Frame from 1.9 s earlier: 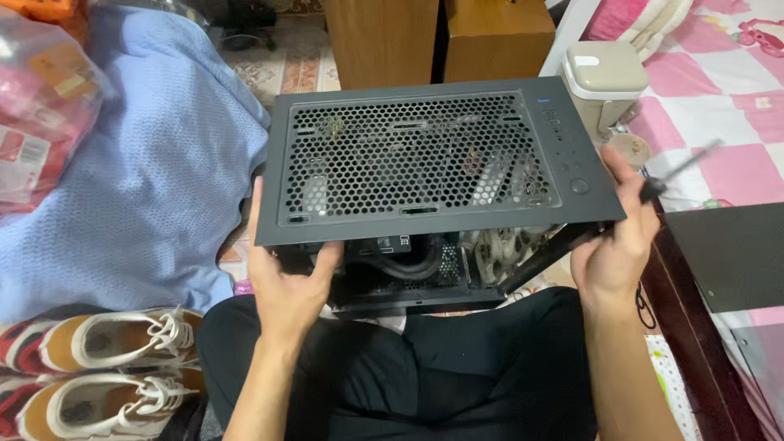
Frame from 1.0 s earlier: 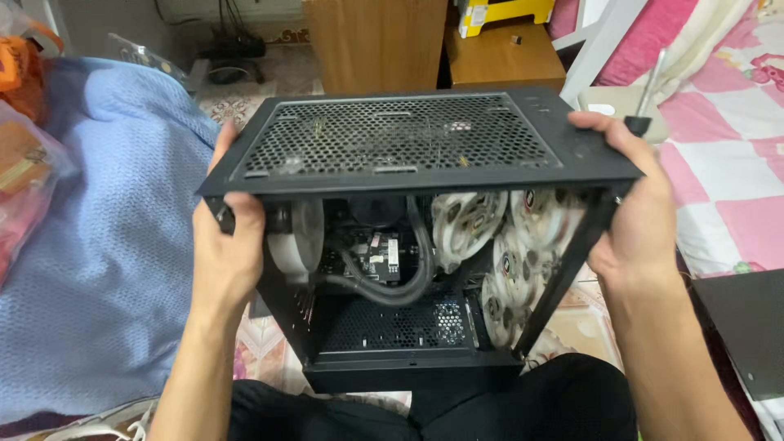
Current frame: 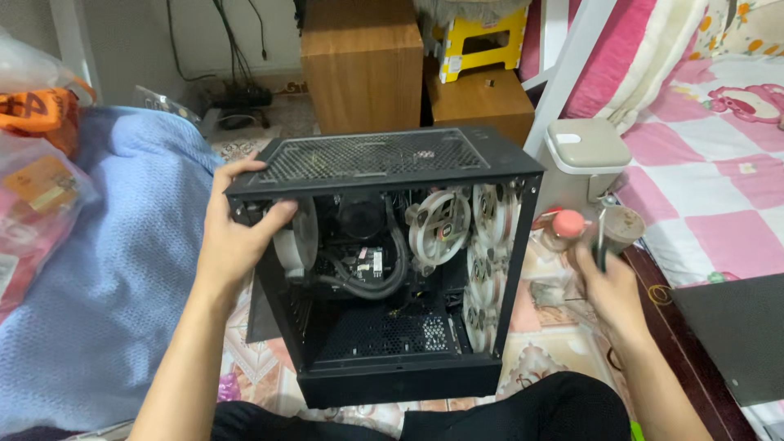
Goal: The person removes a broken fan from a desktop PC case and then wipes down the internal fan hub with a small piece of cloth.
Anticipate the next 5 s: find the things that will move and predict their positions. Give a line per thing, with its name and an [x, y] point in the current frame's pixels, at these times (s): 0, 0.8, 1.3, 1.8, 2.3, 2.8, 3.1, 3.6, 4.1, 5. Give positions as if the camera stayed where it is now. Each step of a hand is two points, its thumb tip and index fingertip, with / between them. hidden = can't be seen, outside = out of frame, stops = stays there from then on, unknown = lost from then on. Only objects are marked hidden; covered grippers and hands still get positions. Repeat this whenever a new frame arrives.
black-handled screwdriver: [600, 243] [526, 364] stops
left hand: [295, 205]/[262, 169] [282, 214]/[255, 179] [283, 205]/[256, 174] [293, 186]/[262, 156] [295, 191]/[261, 161] [293, 205]/[257, 174] [292, 203]/[257, 173] [293, 207]/[256, 177] [292, 205]/[255, 174] [291, 213]/[253, 181]
right hand: [581, 247]/[574, 267] [579, 364]/[574, 357] [465, 309]/[450, 298] [438, 254]/[434, 262] [437, 255]/[431, 261] [407, 247]/[425, 259] [402, 240]/[426, 253] [455, 238]/[428, 252] [463, 244]/[457, 261] [456, 251]/[453, 254]

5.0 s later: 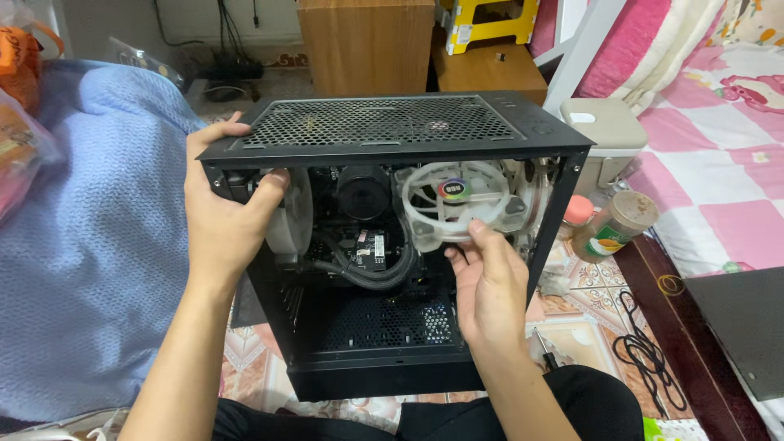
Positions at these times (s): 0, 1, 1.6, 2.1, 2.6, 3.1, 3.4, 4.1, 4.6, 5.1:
clear fan frame with RGB sticker: [457, 198] [457, 215] [454, 216] [454, 219] [450, 206] [449, 182] [461, 160] [438, 153] [447, 177] [449, 206]
white fan blade rotor: [457, 200] [457, 218] [451, 218] [452, 222] [450, 209] [449, 185] [461, 161] [438, 154] [447, 179] [448, 208]
left hand: [284, 172]/[239, 132] [284, 191]/[235, 144] [277, 203]/[233, 155] [278, 195]/[234, 150] [270, 176]/[230, 136] [368, 213]/[343, 121] [394, 220]/[402, 151] [401, 173]/[379, 158] [410, 208]/[385, 179] [448, 266]/[390, 205]
right hand: [471, 224]/[468, 228] [467, 198]/[448, 215] [456, 196]/[445, 197] [461, 217]/[446, 226] [523, 215]/[486, 221] [486, 202]/[476, 200] [509, 156]/[484, 180] [469, 200]/[457, 189] [448, 174]/[459, 164] [459, 227]/[454, 194]

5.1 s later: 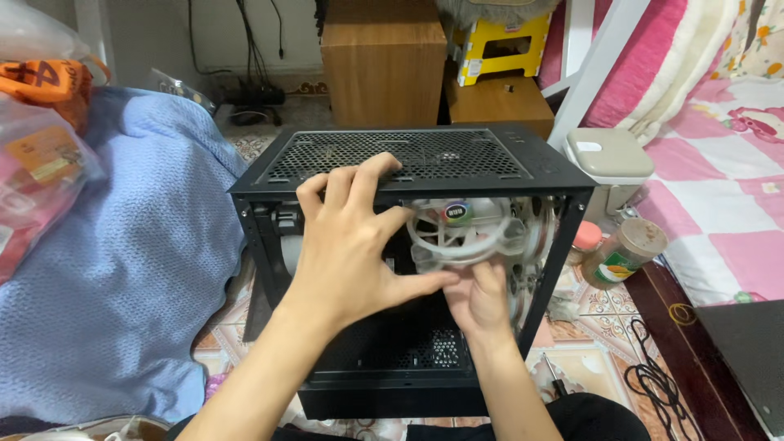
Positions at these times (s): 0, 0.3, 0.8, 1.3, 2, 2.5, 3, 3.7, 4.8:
clear fan frame with RGB sticker: [461, 225] [469, 233] [468, 237] [466, 243] [472, 239] [472, 236] [468, 232] [475, 236] [467, 240]
white fan blade rotor: [459, 227] [468, 234] [467, 236] [465, 240] [471, 237] [471, 231] [467, 228] [475, 233] [467, 236]
left hand: [459, 280]/[407, 223] [420, 278]/[430, 226] [418, 243]/[406, 244] [415, 242]/[404, 249] [426, 247]/[420, 234] [413, 240]/[423, 232] [414, 248]/[420, 225] [414, 236]/[417, 229] [426, 253]/[427, 235]
right hand: [470, 246]/[465, 215] [494, 238]/[465, 207] [486, 237]/[450, 216] [484, 239]/[458, 210] [506, 224]/[466, 198] [504, 245]/[468, 209] [490, 213]/[451, 190] [476, 217]/[468, 194] [462, 225]/[452, 203]

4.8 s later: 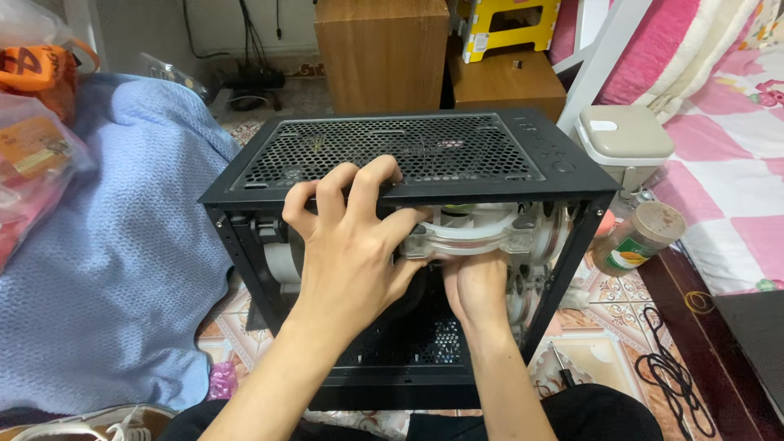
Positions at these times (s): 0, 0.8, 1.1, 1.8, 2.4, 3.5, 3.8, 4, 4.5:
black desktop PC case: [404, 254] [407, 255] [406, 252] [409, 251] [410, 270] [412, 272] [419, 266] stops
clear fan frame with RGB sticker: [466, 229] [469, 227] [466, 221] [449, 221] [450, 237] [454, 252] [452, 254] [456, 255] [449, 237]
white fan blade rotor: [466, 224] [469, 224] [465, 215] [449, 226] [450, 242] [453, 258] [451, 261] [455, 262] [448, 243]
left hand: [421, 243]/[421, 225] [428, 251]/[414, 224] [431, 253]/[424, 218] [414, 223]/[422, 220] [412, 226]/[409, 240] [421, 237]/[402, 261] [421, 246]/[406, 261] [388, 247]/[434, 245] [354, 278]/[377, 293]
right hand: [462, 212]/[451, 188] [458, 210]/[448, 188] [470, 213]/[461, 192] [458, 232]/[463, 212] [438, 243]/[466, 221] [478, 249]/[476, 230] [467, 235]/[466, 230] [475, 241]/[465, 231] [467, 243]/[462, 231]

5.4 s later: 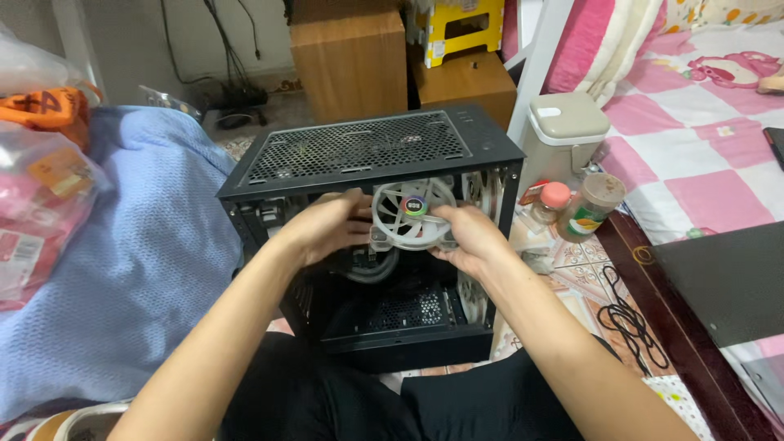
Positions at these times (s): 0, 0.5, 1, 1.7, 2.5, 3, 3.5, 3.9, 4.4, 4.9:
clear fan frame with RGB sticker: [413, 211] [411, 210] [411, 211] [408, 211] [409, 215] [405, 212] [411, 210] [408, 214] [407, 225] [410, 234]
white fan blade rotor: [413, 214] [411, 215] [412, 217] [408, 217] [410, 222] [407, 219] [427, 242] [443, 294] [452, 348] [442, 351]
left hand: [378, 198]/[383, 203] [395, 204]/[385, 214] [402, 203]/[385, 215] [397, 208]/[382, 209] [401, 215]/[376, 214] [386, 190]/[378, 202] [384, 192]/[388, 207] [384, 196]/[389, 214] [383, 209]/[387, 213] [385, 211]/[386, 240]
right hand: [428, 205]/[436, 207] [424, 204]/[430, 208] [425, 208]/[431, 213] [418, 209]/[425, 215] [418, 214]/[438, 204] [432, 184]/[421, 196] [460, 212]/[431, 212] [474, 296]/[460, 273] [490, 357]/[483, 316] [483, 354]/[463, 318]

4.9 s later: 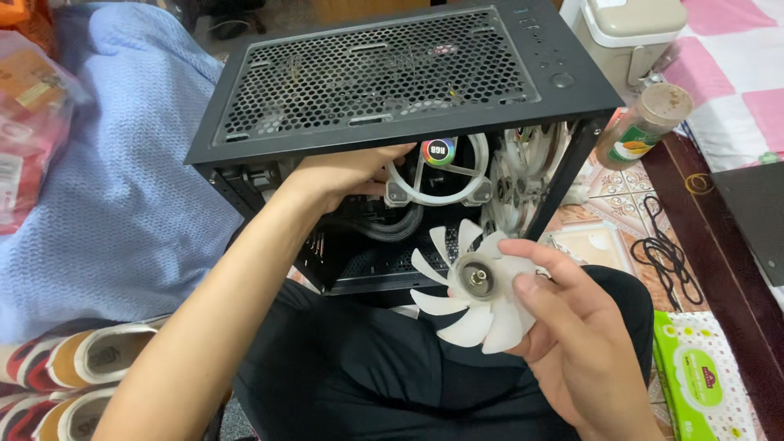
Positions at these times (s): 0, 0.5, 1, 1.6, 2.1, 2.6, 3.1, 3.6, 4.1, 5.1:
white fan blade rotor: [477, 282] [467, 278] [445, 263] [409, 280] [404, 281] [404, 278] [404, 281] [416, 282] [418, 281] [472, 311]
left hand: [411, 137]/[413, 170] [402, 145]/[396, 161] [368, 228]/[381, 219] [394, 304]/[394, 275] [398, 297]/[395, 286] [396, 291]/[386, 281] [398, 287]/[386, 280] [403, 284]/[398, 273] [406, 288]/[407, 275] [367, 264]/[351, 240]
right hand: [524, 282]/[499, 248] [502, 296]/[533, 268] [476, 281]/[516, 242] [443, 312]/[478, 252] [428, 321]/[466, 259] [428, 323]/[466, 261] [439, 316]/[458, 270] [456, 299]/[460, 256] [456, 309]/[469, 260] [500, 301]/[490, 273]

